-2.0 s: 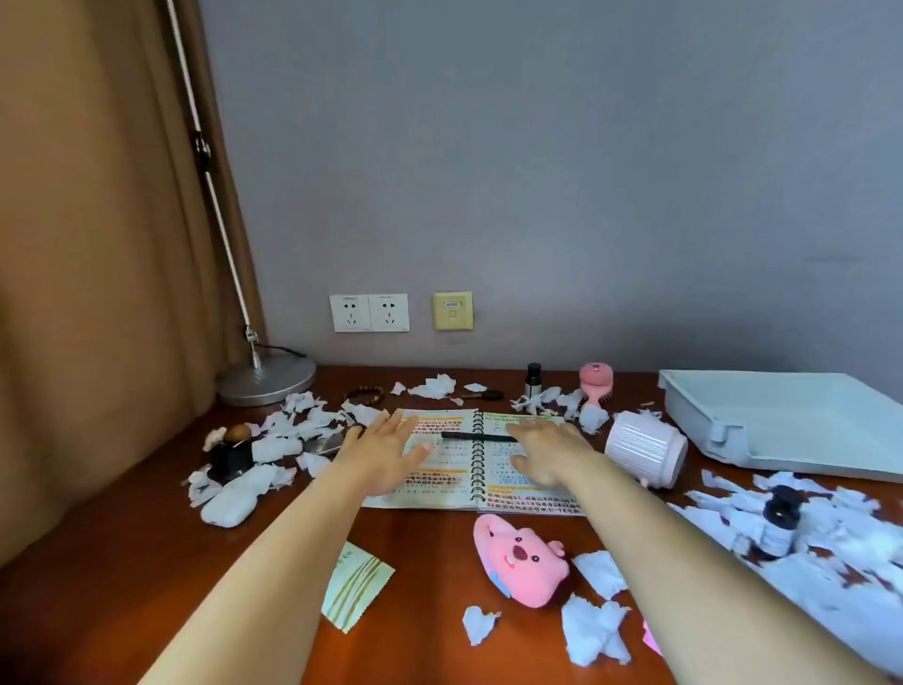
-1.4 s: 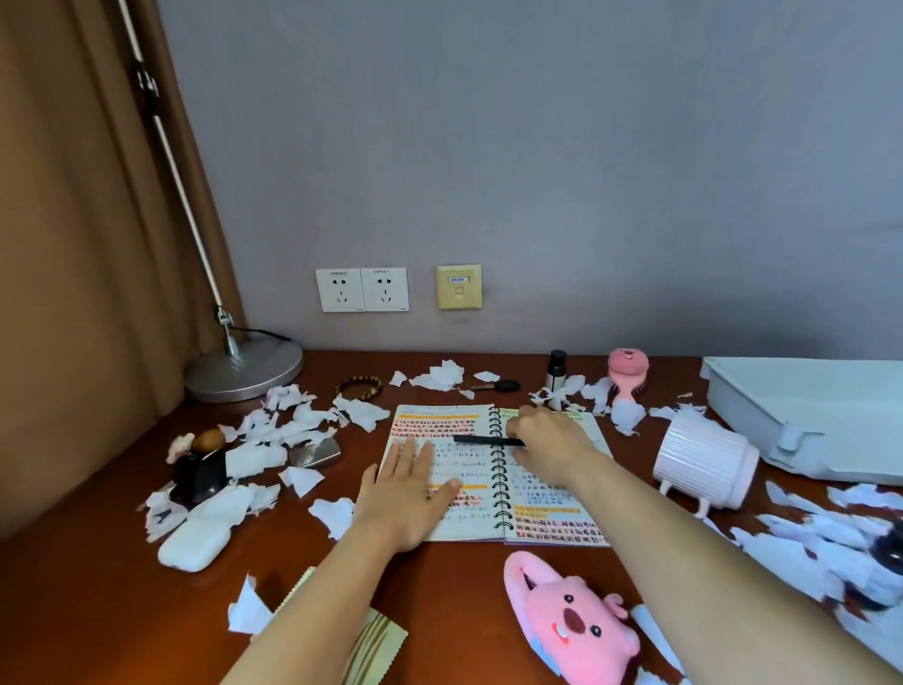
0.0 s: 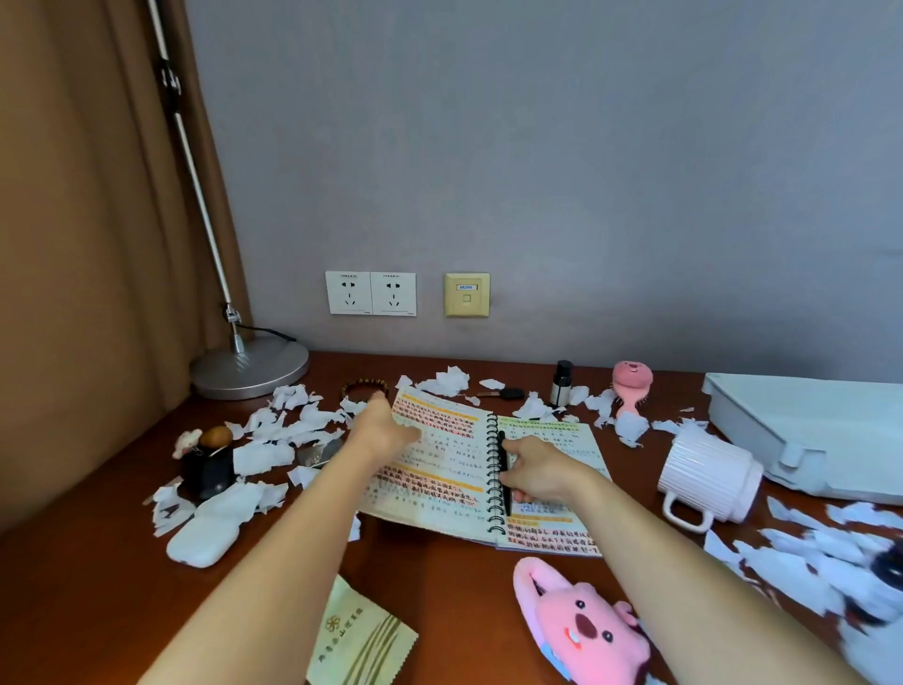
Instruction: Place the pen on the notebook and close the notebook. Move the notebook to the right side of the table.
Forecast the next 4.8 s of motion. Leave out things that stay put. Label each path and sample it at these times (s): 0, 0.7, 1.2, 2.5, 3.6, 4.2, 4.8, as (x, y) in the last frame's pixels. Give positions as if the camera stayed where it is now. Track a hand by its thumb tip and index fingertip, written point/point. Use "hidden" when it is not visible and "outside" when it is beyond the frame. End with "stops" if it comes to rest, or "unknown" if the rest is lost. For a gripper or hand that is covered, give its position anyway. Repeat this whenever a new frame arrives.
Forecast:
black pen: (505, 475) (418, 490) hidden hidden hidden hidden hidden
spiral notebook: (491, 477) (455, 489) (472, 479) (465, 447) (709, 389) outside outside
left hand: (416, 428)/(382, 395) (455, 383)/(464, 350) (513, 444)/(493, 448) (467, 410)/(431, 388) (706, 365)/(670, 364) outside outside
right hand: (502, 478)/(497, 444) (433, 478)/(415, 478) (520, 407)/(484, 439) (489, 410)/(506, 401) (744, 370)/(736, 373) outside outside

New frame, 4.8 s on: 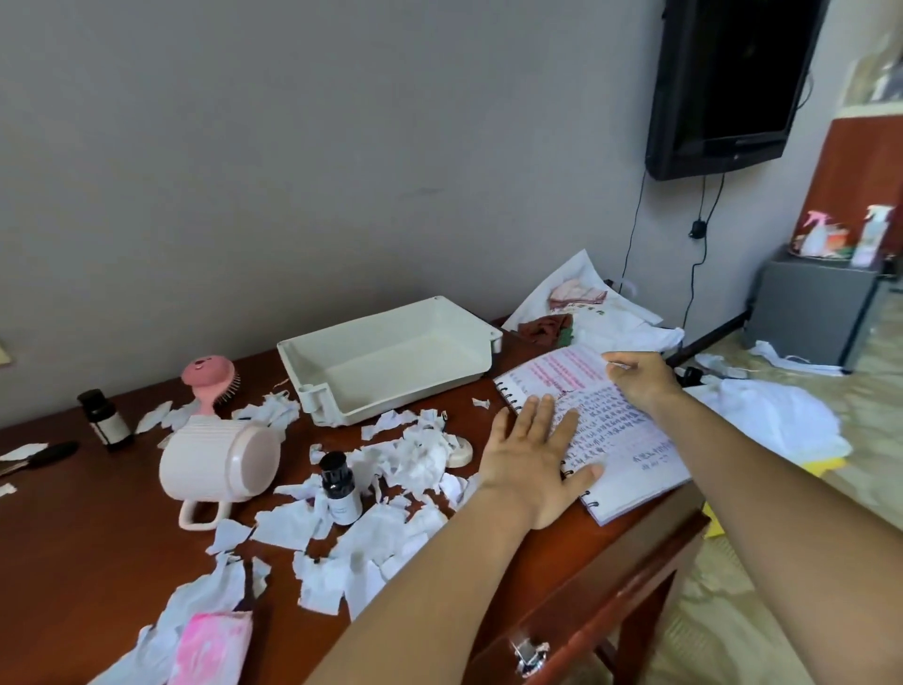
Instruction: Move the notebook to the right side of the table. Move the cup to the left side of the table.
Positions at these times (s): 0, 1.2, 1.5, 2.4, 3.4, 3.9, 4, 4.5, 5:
spiral notebook: (595, 431) (539, 422) (539, 422) (539, 422) (539, 422) (539, 422) (539, 422) hidden hidden
pale pink ribbed mug: (220, 460) (220, 460) (220, 460) (220, 463) (150, 483) (134, 501) (128, 505) outside outside
left hand: (597, 460)/(574, 403) (541, 439)/(515, 392) (407, 405)/(392, 359) (166, 527)/(173, 465) (119, 496)/(122, 485) (92, 510)/(79, 449) (80, 518)/(76, 474) outside unknown
right hand: (609, 367)/(601, 360) (529, 393)/(529, 365) (437, 364)/(438, 325) (204, 461)/(174, 425) (147, 485)/(167, 455) (118, 522)/(136, 422) (114, 527)/(144, 447) outside outside

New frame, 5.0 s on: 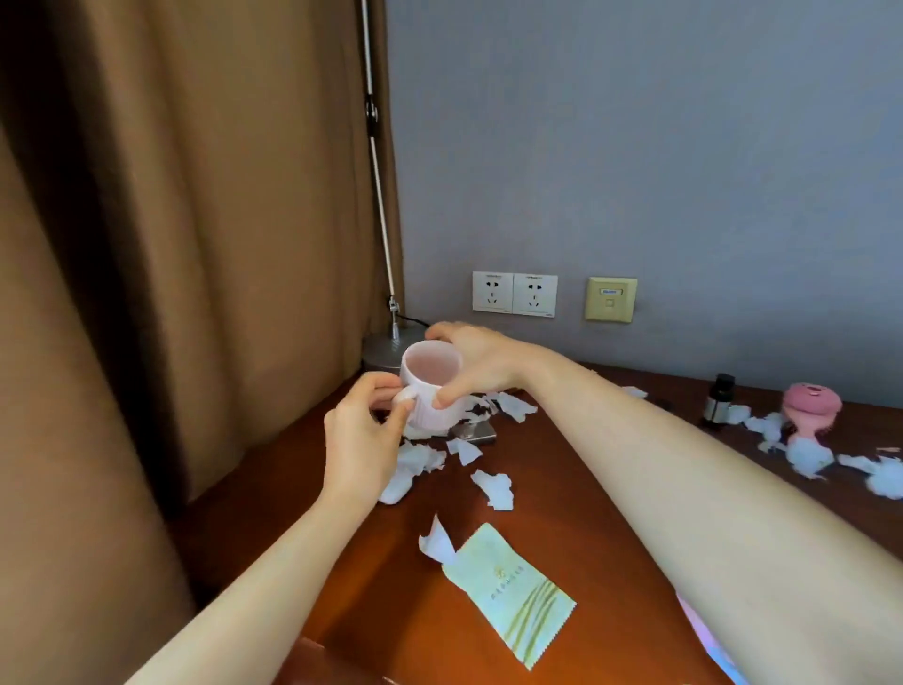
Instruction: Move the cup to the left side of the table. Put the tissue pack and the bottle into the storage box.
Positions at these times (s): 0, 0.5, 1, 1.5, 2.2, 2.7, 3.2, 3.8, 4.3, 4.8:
pale pink ribbed mug: (432, 386) (327, 414) (317, 412) (318, 403) stops
light green striped packet: (509, 590) (509, 590) (509, 590) (509, 590) (509, 590) (511, 568) (537, 493) (583, 487) (673, 455) outside
white earbud case: (395, 487) (395, 487) (395, 487) (395, 487) (395, 487) (395, 487) (389, 475) (402, 493) (506, 448) (851, 440)
left hand: (410, 396)/(404, 377) (299, 421)/(294, 415) (278, 424)/(280, 417) (310, 433)/(299, 410) (406, 506)/(397, 472) (418, 519)/(408, 482) (404, 485)/(370, 447) (414, 505)/(388, 479) (517, 436)/(508, 420) (869, 427)/(835, 432)
right hand: (431, 401)/(425, 328) (323, 427)/(316, 358) (311, 419)/(306, 362) (338, 416)/(341, 365) (466, 513)/(455, 478) (484, 588)/(494, 495) (530, 485)/(530, 441) (576, 473)/(574, 428) (669, 431)/(654, 407) outside

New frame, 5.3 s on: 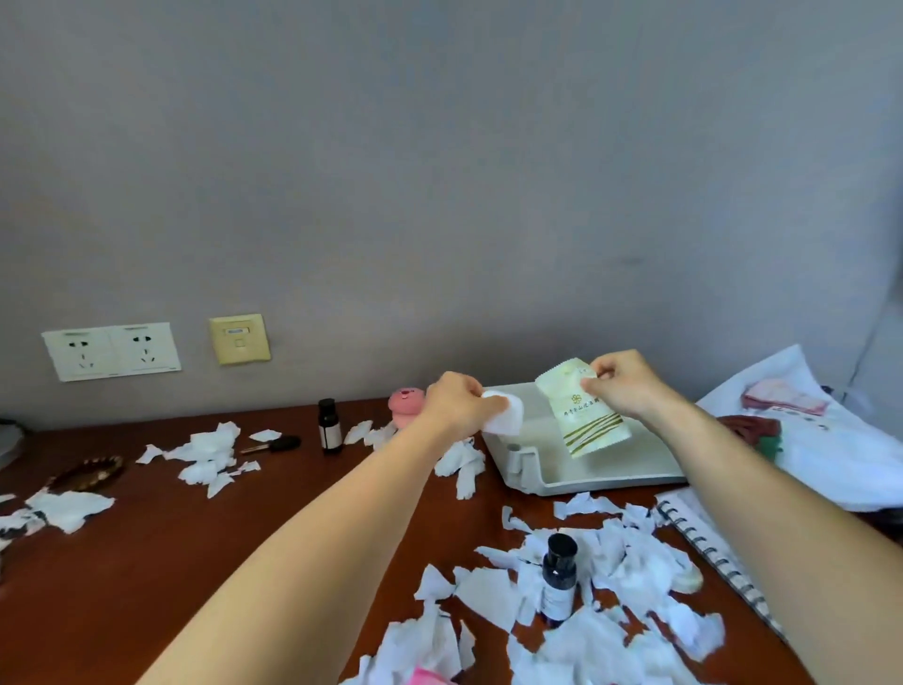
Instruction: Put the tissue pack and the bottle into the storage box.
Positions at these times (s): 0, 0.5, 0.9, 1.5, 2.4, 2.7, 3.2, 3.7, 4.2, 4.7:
light green striped packet: (581, 407) (569, 447) (569, 467) (570, 453) stops
white earbud case: (502, 412) (527, 453) (543, 479) stops
pink tissue pack: (429, 678) (429, 678) (429, 678) (429, 678) outside outside (451, 544) (516, 389) (515, 431) (507, 451)
small dark bottle with white label: (559, 578) (559, 578) (559, 578) (559, 578) (565, 583) (564, 587) (571, 484) (584, 402) (542, 413) (524, 427)
left hand: (503, 395)/(492, 406) (531, 434)/(513, 433) (546, 458)/(518, 442) (537, 438)/(529, 435) outside/(430, 663) outside/(439, 659) (463, 497)/(453, 506) (500, 362)/(499, 353) (505, 400)/(510, 396) (503, 406)/(504, 397)
right hand: (584, 386)/(590, 388) (576, 420)/(574, 422) (569, 455)/(575, 443) (563, 448)/(557, 434) (555, 555)/(534, 530) (553, 560)/(530, 533) (571, 457)/(563, 440) (584, 378)/(577, 371) (541, 393)/(534, 386) (523, 408)/(514, 402)

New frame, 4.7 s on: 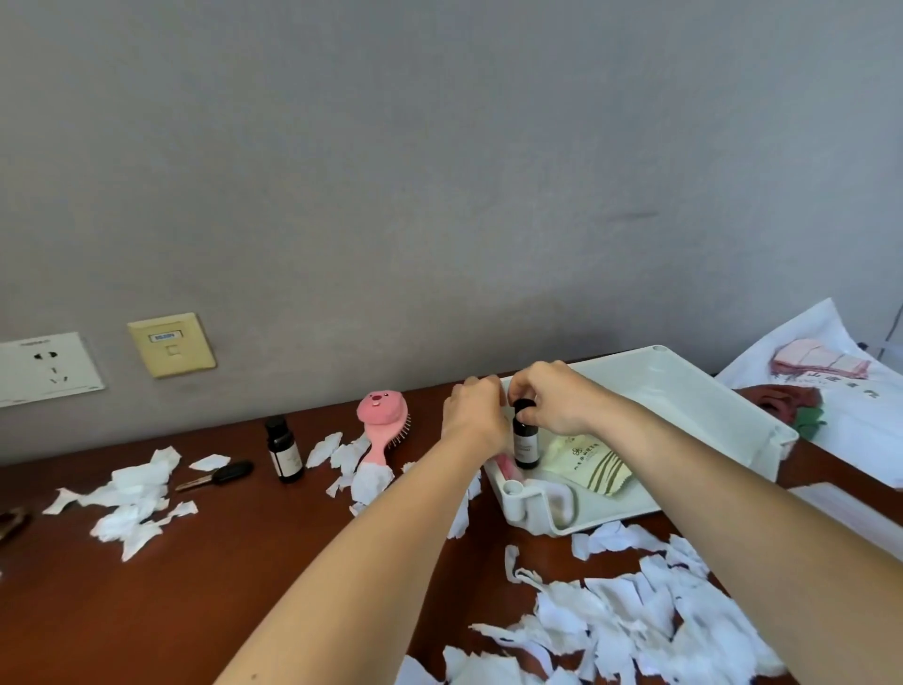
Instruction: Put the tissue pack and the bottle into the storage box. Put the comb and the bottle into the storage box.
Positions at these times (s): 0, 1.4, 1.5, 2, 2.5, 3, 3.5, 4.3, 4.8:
pink tissue pack: (505, 463) hidden hidden hidden hidden hidden (495, 437) stops
small dark bottle with white label: (282, 449) (282, 449) (282, 449) (280, 450) (255, 443) (213, 429) (483, 428) (627, 413) (634, 453)
pink hairbrush: (381, 421) (381, 421) (381, 421) (373, 427) (361, 418) (346, 359) (584, 375) (696, 410) (667, 444)
left hand: (497, 408)/(498, 396) (163, 501)/(176, 464) (187, 486)/(197, 448) (285, 444)/(293, 404) (256, 420)/(264, 409) (219, 391)/(243, 374) (470, 378)/(492, 353) (604, 385)/(620, 375) (615, 423)/(641, 423)
right hand: (522, 410)/(510, 402) (297, 463)/(304, 443) (317, 447)/(322, 425) (363, 416)/(368, 384) (365, 394)/(367, 370) (357, 333)/(356, 294) (541, 338)/(526, 283) (671, 390)/(657, 357) (637, 421)/(623, 397)

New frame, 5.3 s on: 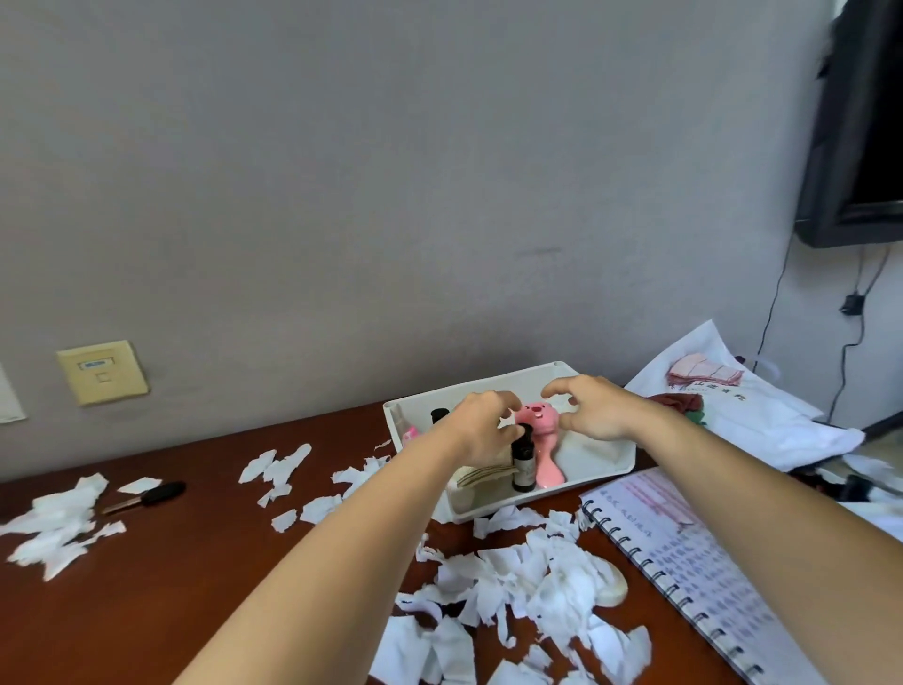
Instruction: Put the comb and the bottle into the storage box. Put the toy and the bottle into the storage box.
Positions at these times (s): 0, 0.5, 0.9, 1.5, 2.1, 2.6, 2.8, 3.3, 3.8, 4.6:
pink plush toy: hidden outside outside outside outside outside outside (243, 662) (415, 426) (490, 430)
small round white container: (607, 582) (607, 582) (607, 582) (607, 582) (607, 582) (608, 565) (612, 567) (608, 559) (596, 424) (572, 446)
left hand: (519, 423)/(521, 403) (417, 469)/(417, 464) outside/(184, 682) outside outside/(193, 673) outside/(199, 662) outside/(199, 665) outside/(234, 659) (434, 430)/(408, 396) (493, 442)/(494, 432)
right hand: (558, 416)/(541, 391) (485, 488)/(466, 451) outside/(296, 684) outside (630, 605)/(632, 560) (587, 584)/(586, 528) (594, 588)/(597, 544) (584, 574)/(593, 523) (579, 439)/(576, 402) (577, 471)/(573, 453)

